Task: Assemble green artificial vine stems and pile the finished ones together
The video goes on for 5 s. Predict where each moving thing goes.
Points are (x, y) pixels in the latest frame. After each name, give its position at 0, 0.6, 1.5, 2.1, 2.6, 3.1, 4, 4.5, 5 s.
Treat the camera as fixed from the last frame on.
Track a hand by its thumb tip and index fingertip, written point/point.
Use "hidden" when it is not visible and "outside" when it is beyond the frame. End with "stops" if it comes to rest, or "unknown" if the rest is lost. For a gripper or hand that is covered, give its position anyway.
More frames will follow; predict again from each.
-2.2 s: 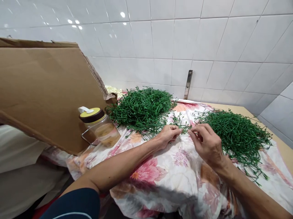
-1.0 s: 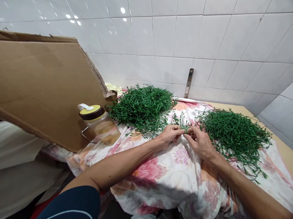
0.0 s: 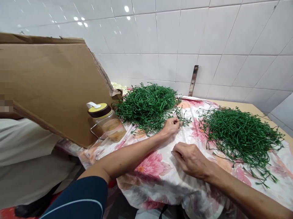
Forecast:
small tangle of green artificial vine stems: (183, 118) (188, 120) (188, 121) (185, 119) (186, 119) (184, 119) (190, 127) (193, 128) (193, 126)
short green artificial vine stem: hidden hidden hidden (176, 146) (256, 112) hidden hidden hidden hidden
left hand: (187, 123)/(180, 126) (192, 126)/(185, 130) (191, 127)/(186, 133) (185, 125)/(183, 129) (187, 126)/(183, 129) (189, 124)/(185, 129) (193, 128)/(188, 134) (193, 128)/(187, 135) (193, 132)/(192, 134)
right hand: (180, 149)/(179, 153) (199, 124)/(200, 128) (189, 133)/(192, 140) (184, 145)/(184, 149) (252, 111)/(251, 110) (240, 108)/(237, 104) (195, 130)/(193, 129) (196, 131)/(194, 129) (199, 127)/(196, 126)

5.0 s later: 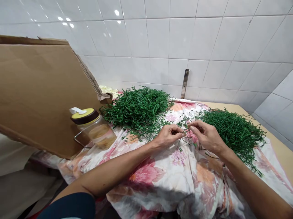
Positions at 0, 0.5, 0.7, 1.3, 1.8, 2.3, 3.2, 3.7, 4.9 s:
left hand: (186, 135)/(185, 136) (182, 134)/(183, 135) (182, 135)/(183, 136) (182, 134)/(182, 136) (183, 137)/(184, 137) (182, 136)/(183, 137) (181, 137)/(181, 142) (181, 132)/(183, 134) (182, 135)/(182, 139)
right hand: (191, 129)/(188, 128) (187, 135)/(187, 135) (187, 134)/(187, 133) (189, 136)/(187, 136) (185, 135)/(189, 141) (186, 137)/(188, 140) (188, 134)/(188, 138) (200, 121)/(200, 127) (186, 135)/(187, 137)

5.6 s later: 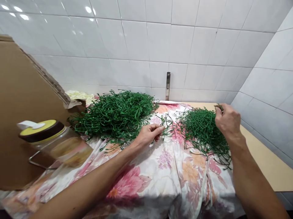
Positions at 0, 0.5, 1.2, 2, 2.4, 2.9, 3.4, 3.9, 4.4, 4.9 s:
small tangle of green artificial vine stems: (166, 125) (168, 127) (167, 128) (169, 131) (170, 132) (171, 136) (171, 136) (171, 134) (169, 135) (169, 135)
left hand: (167, 128)/(163, 133) (167, 130)/(166, 130) (166, 128)/(163, 133) (169, 131)/(165, 135) (168, 134)/(166, 138) (167, 137)/(167, 139) (168, 138)/(168, 139) (167, 138)/(168, 139) (167, 134)/(167, 136) (167, 137)/(168, 138)
right hand: (216, 108)/(215, 107) (210, 110)/(213, 103) (172, 134)/(171, 134) (172, 132)/(171, 136) (169, 137)/(172, 141) (167, 138)/(173, 144) (166, 142)/(170, 145) (170, 144)/(170, 146) (169, 137)/(171, 143) (170, 136)/(169, 139)

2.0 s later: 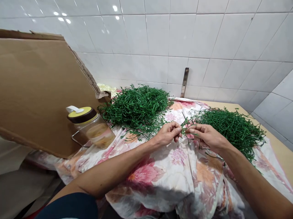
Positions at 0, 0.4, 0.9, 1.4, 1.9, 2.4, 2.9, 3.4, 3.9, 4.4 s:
small tangle of green artificial vine stems: (185, 128) (187, 129) (187, 133) (187, 134) (187, 132) (184, 132) (184, 132) (182, 127) stops
left hand: (185, 128)/(181, 132) (184, 131)/(182, 135) (182, 133)/(182, 135) (183, 135)/(183, 136) (183, 135)/(183, 136) (183, 131)/(182, 133) (182, 133)/(183, 135) (183, 128)/(178, 131) stops
right hand: (189, 129)/(186, 133) (185, 134)/(187, 139) (183, 135)/(187, 141) (181, 139)/(185, 142) (185, 141)/(185, 144) (185, 134)/(186, 141) (185, 134)/(184, 136) (185, 134)/(185, 136) (191, 125)/(188, 128) (181, 137)/(185, 140)

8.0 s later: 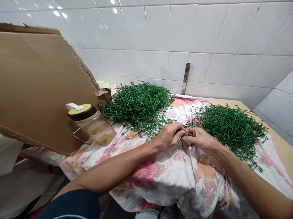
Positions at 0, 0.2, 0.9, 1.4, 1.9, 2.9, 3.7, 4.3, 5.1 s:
small tangle of green artificial vine stems: (185, 134) (185, 134) (186, 127) (184, 127) (180, 120) (186, 123) (182, 121) (183, 123) (185, 126)
short green artificial vine stem: hidden hidden hidden hidden hidden hidden (169, 155) (206, 116) hidden
left hand: (184, 132)/(184, 134) (185, 131)/(184, 133) (184, 129)/(182, 132) (181, 127)/(180, 131) (177, 118)/(173, 123) (185, 125)/(182, 127) (177, 117)/(173, 122) (183, 120)/(177, 125) (181, 117)/(178, 125)
right hand: (181, 139)/(183, 140) (180, 138)/(182, 138) (182, 135)/(185, 138) (182, 135)/(185, 142) (177, 148)/(178, 153) (183, 133)/(187, 137) (176, 152)/(177, 157) (199, 117)/(197, 121) (239, 105)/(243, 100)

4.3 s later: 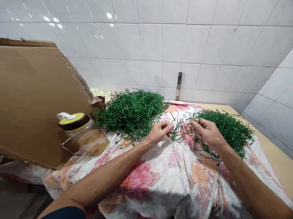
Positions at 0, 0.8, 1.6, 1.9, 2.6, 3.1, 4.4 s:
small tangle of green artificial vine stems: (177, 129) (178, 131) (187, 129) (185, 131) (208, 119) (189, 133) (181, 137)
left hand: (176, 126)/(171, 131) (174, 123)/(171, 131) (176, 125)/(174, 138) (177, 127)/(176, 138) (162, 135)/(165, 134) (180, 132)/(181, 129) (177, 134)/(177, 134)
right hand: (191, 123)/(190, 126) (226, 110)/(228, 105) (192, 123)/(191, 125) (191, 125)/(188, 124) (209, 114)/(211, 112) (194, 125)/(192, 122) (191, 126)/(191, 131)

